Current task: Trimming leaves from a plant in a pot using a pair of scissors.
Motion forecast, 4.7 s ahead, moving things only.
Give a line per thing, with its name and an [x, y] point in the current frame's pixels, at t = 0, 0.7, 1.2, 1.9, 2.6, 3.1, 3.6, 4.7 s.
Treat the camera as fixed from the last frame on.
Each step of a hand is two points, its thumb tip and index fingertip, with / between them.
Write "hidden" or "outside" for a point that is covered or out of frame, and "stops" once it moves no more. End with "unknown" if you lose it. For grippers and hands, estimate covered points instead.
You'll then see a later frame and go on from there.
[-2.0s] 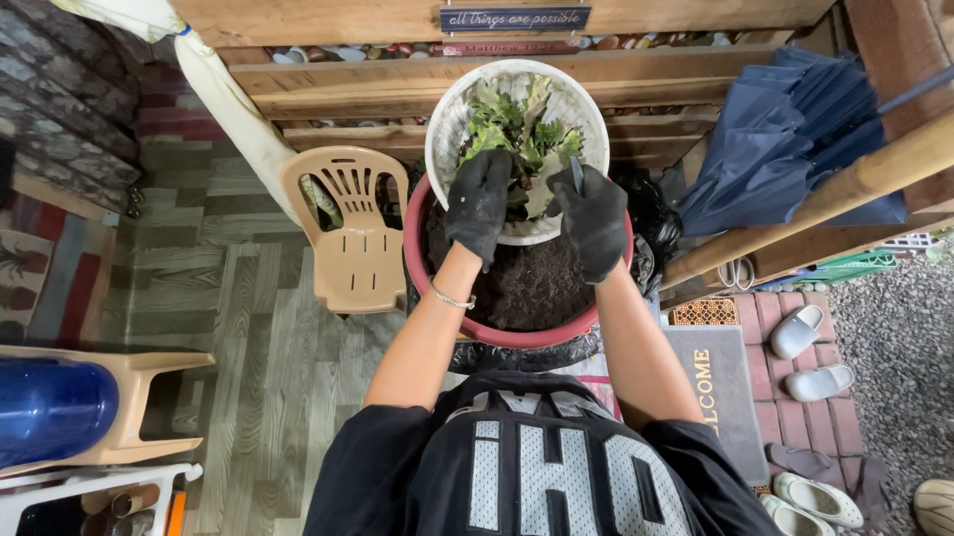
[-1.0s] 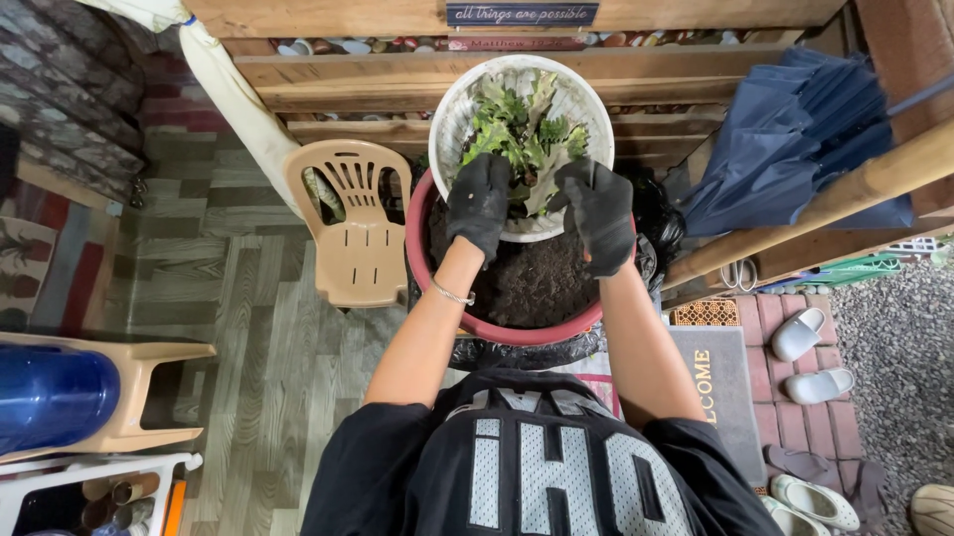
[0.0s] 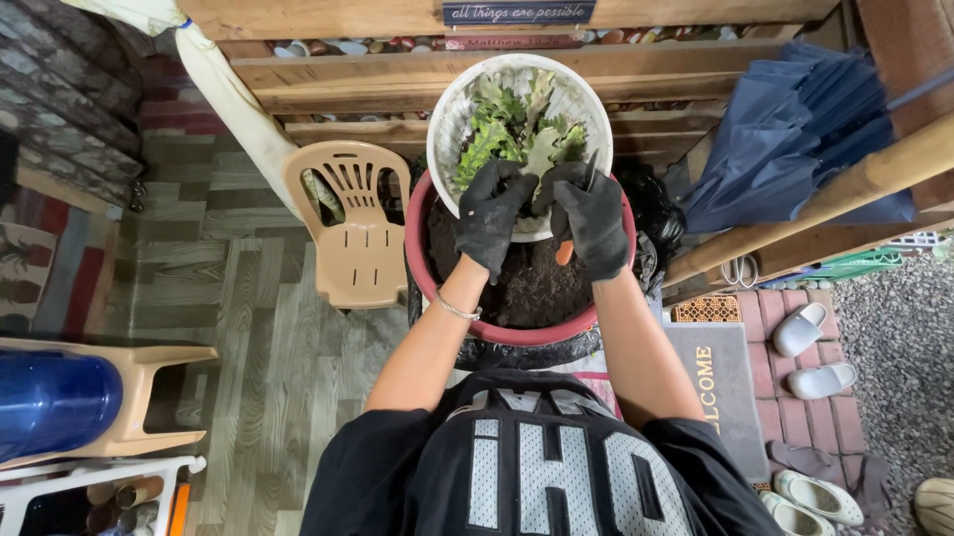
orange-handled knife: [575, 219] [569, 206] [575, 189] [571, 191] [574, 195] [557, 206] [555, 204] [560, 210]
left hand: [531, 182]/[523, 170] [522, 178]/[509, 175] [520, 183]/[523, 170] [521, 182]/[521, 180] [524, 168]/[525, 162] [520, 172]/[517, 172] [517, 171]/[510, 169] [526, 159]/[522, 163]
right hand: [557, 183]/[548, 185] [540, 187]/[535, 170] [549, 183]/[551, 170] [547, 191]/[552, 176] [554, 196]/[558, 183] [540, 197]/[553, 183] [538, 199]/[553, 183] [544, 206]/[556, 191]

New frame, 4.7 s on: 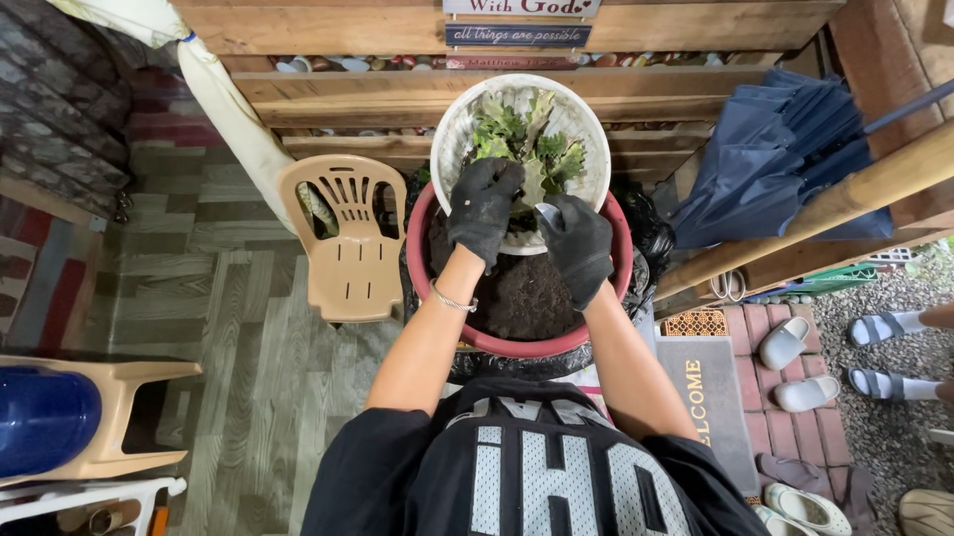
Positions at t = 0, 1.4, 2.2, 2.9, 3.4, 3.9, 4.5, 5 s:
orange-handled knife: [553, 220] [559, 242] [558, 242] [565, 205] [554, 205] [559, 200] [550, 209] [551, 205]
left hand: [519, 171]/[516, 175] [508, 195]/[510, 191] [508, 200]/[500, 182] [510, 194]/[518, 192] [505, 192]/[512, 189] [504, 195]/[510, 197] [514, 193]/[516, 191] [511, 188]/[515, 186]
right hand: [537, 216]/[549, 202] [546, 201]/[534, 197] [539, 193]/[539, 182] [538, 200]/[544, 183] [528, 204]/[548, 187] [533, 203]/[537, 200] [530, 209]/[549, 195] [527, 206]/[549, 193]

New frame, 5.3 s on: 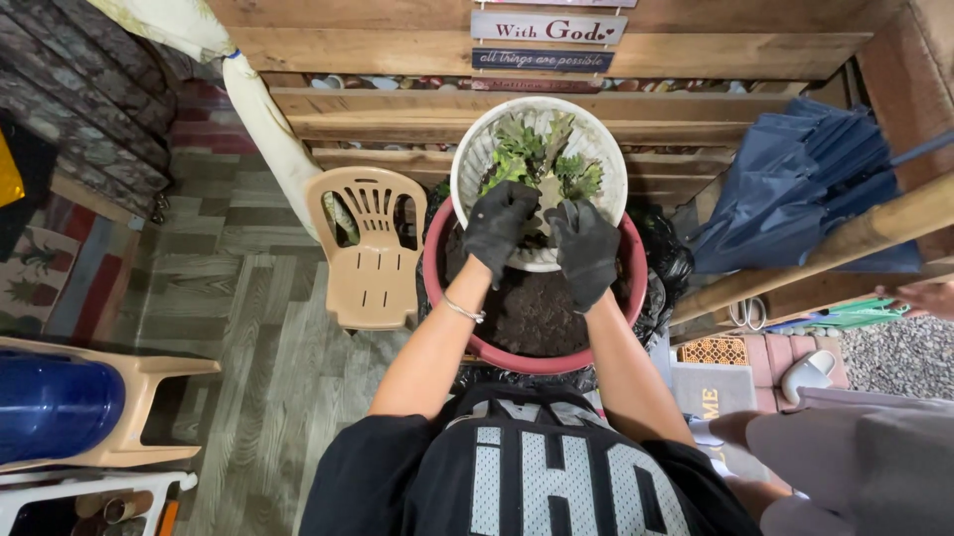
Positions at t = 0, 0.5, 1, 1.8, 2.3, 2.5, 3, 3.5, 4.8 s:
orange-handled knife: [572, 217] [577, 215] [582, 205] [575, 202] [595, 208] [596, 205] [584, 204] [613, 148] [619, 233]
pale gray-green cactus cutting: [549, 192] [551, 190] [561, 185] [551, 186] [565, 182] [565, 183] [563, 182] [583, 132] [554, 134]
bright green cactus cutting: hidden hidden hidden hidden hidden hidden hidden [562, 185] [520, 171]
left hand: [529, 200]/[534, 195] [528, 195]/[537, 192] [525, 172]/[516, 180] [538, 180]/[537, 180] [526, 174]/[524, 184] [541, 207]/[543, 213] [539, 213]/[536, 213] [506, 184]/[503, 185] [486, 175]/[484, 180]
right hand: [549, 218]/[559, 210] [553, 213]/[550, 213] [561, 205]/[571, 198] [553, 204]/[556, 196] [565, 203]/[566, 202] [568, 202]/[567, 200] [559, 204]/[566, 202] [586, 128]/[579, 150] [537, 184]/[535, 177]

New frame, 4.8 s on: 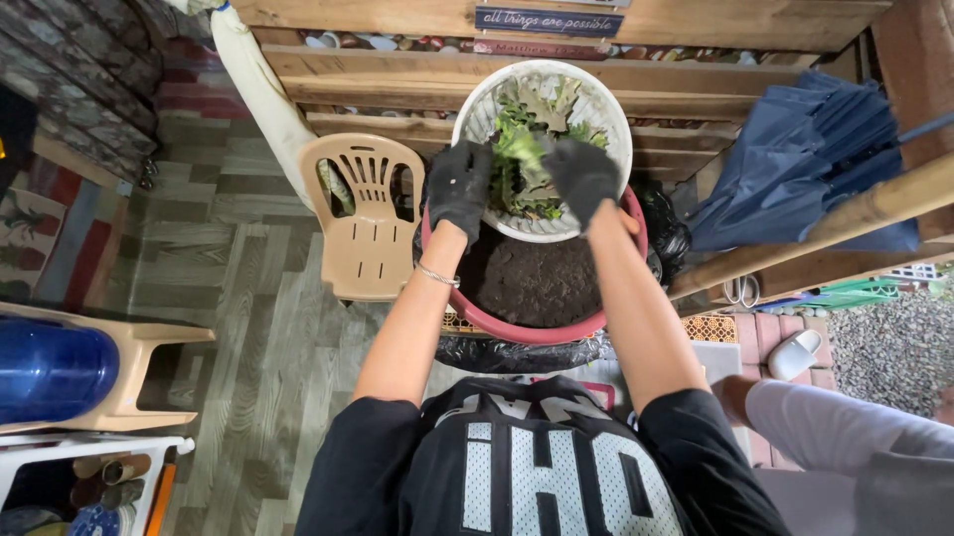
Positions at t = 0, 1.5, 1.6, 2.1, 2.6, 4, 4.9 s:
orange-handled knife: [620, 214] [638, 256] [633, 252] [605, 226] [610, 227] [607, 239] [608, 190]
bright green cactus cutting: [520, 146] [543, 201] [544, 198] [576, 160] [577, 160] [560, 162] [564, 164]
left hand: [485, 149]/[483, 155] [522, 177]/[518, 175] [513, 175]/[511, 174] [558, 196]/[558, 184] [552, 194]/[552, 183] [544, 196]/[543, 185] [540, 199]/[544, 186]
right hand: [538, 160]/[536, 153] [554, 206]/[566, 206] [566, 209]/[573, 207] [590, 191]/[590, 181] [589, 188]/[587, 181] [596, 182]/[588, 181] [588, 189]/[580, 189]

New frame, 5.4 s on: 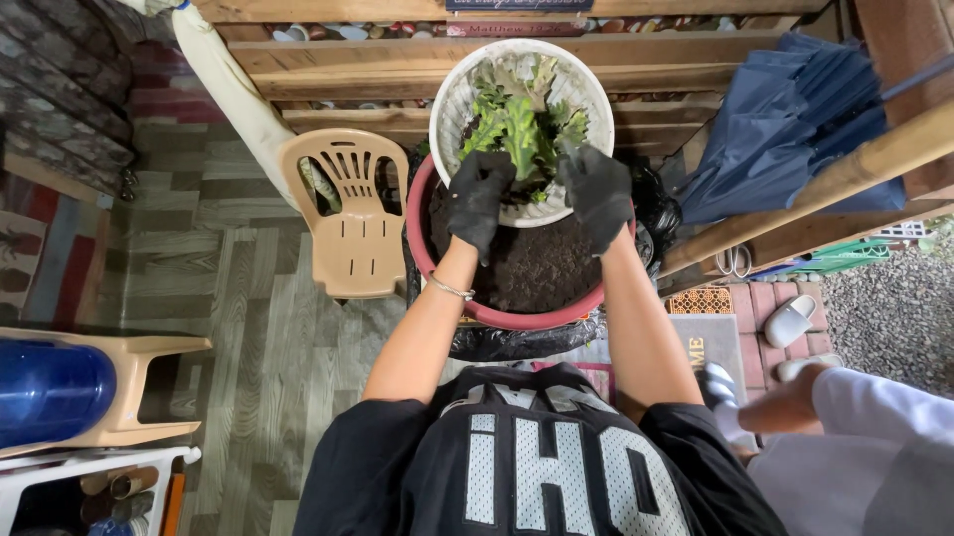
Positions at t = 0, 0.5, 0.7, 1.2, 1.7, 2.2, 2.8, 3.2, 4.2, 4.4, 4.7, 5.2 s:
orange-handled knife: [575, 164] [566, 230] [575, 217] [568, 171] [569, 188] [572, 185] [576, 195] [571, 197] [578, 235] [576, 234] [575, 230] [570, 189]
left hand: [507, 170]/[506, 160] [519, 172]/[519, 159] [516, 169]/[517, 157] [520, 169]/[518, 158] [514, 171]/[515, 160] [518, 161]/[511, 144] [512, 154]/[509, 143] [512, 159]/[508, 145] [519, 153]/[521, 150] [523, 154]/[523, 151] stops
right hand: [564, 159]/[567, 163] [560, 172]/[549, 172] [560, 170]/[549, 172] [550, 171]/[552, 159] [541, 172]/[552, 127] [553, 172]/[551, 138] [540, 182]/[554, 130] [540, 186]/[546, 135] [582, 174]/[555, 144] [575, 176]/[554, 148] [569, 177]/[555, 148] [560, 173]/[557, 139]

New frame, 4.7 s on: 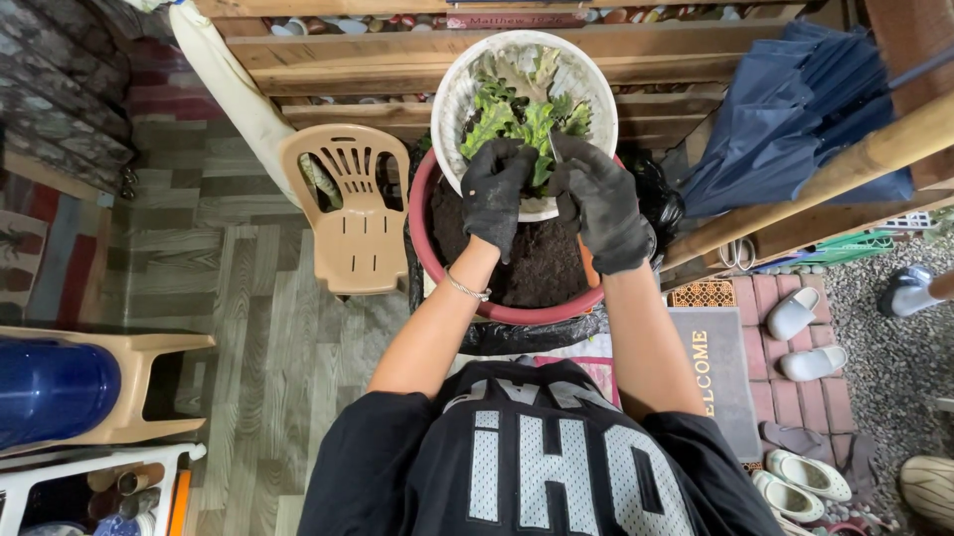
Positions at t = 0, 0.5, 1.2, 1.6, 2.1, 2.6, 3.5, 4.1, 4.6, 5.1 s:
orange-handled knife: [578, 226] [573, 185] [580, 229] [576, 162] [575, 181] [576, 223] [567, 236] [566, 183] [576, 193] [567, 183]
right hand: [572, 172]/[558, 143] [564, 169]/[560, 134] [576, 158]/[560, 131] [568, 158]/[568, 117] [554, 163]/[554, 126] [586, 160]/[564, 128] [574, 166]/[565, 190] [558, 185]/[552, 133] [553, 174]/[552, 133] [563, 174]/[557, 135]

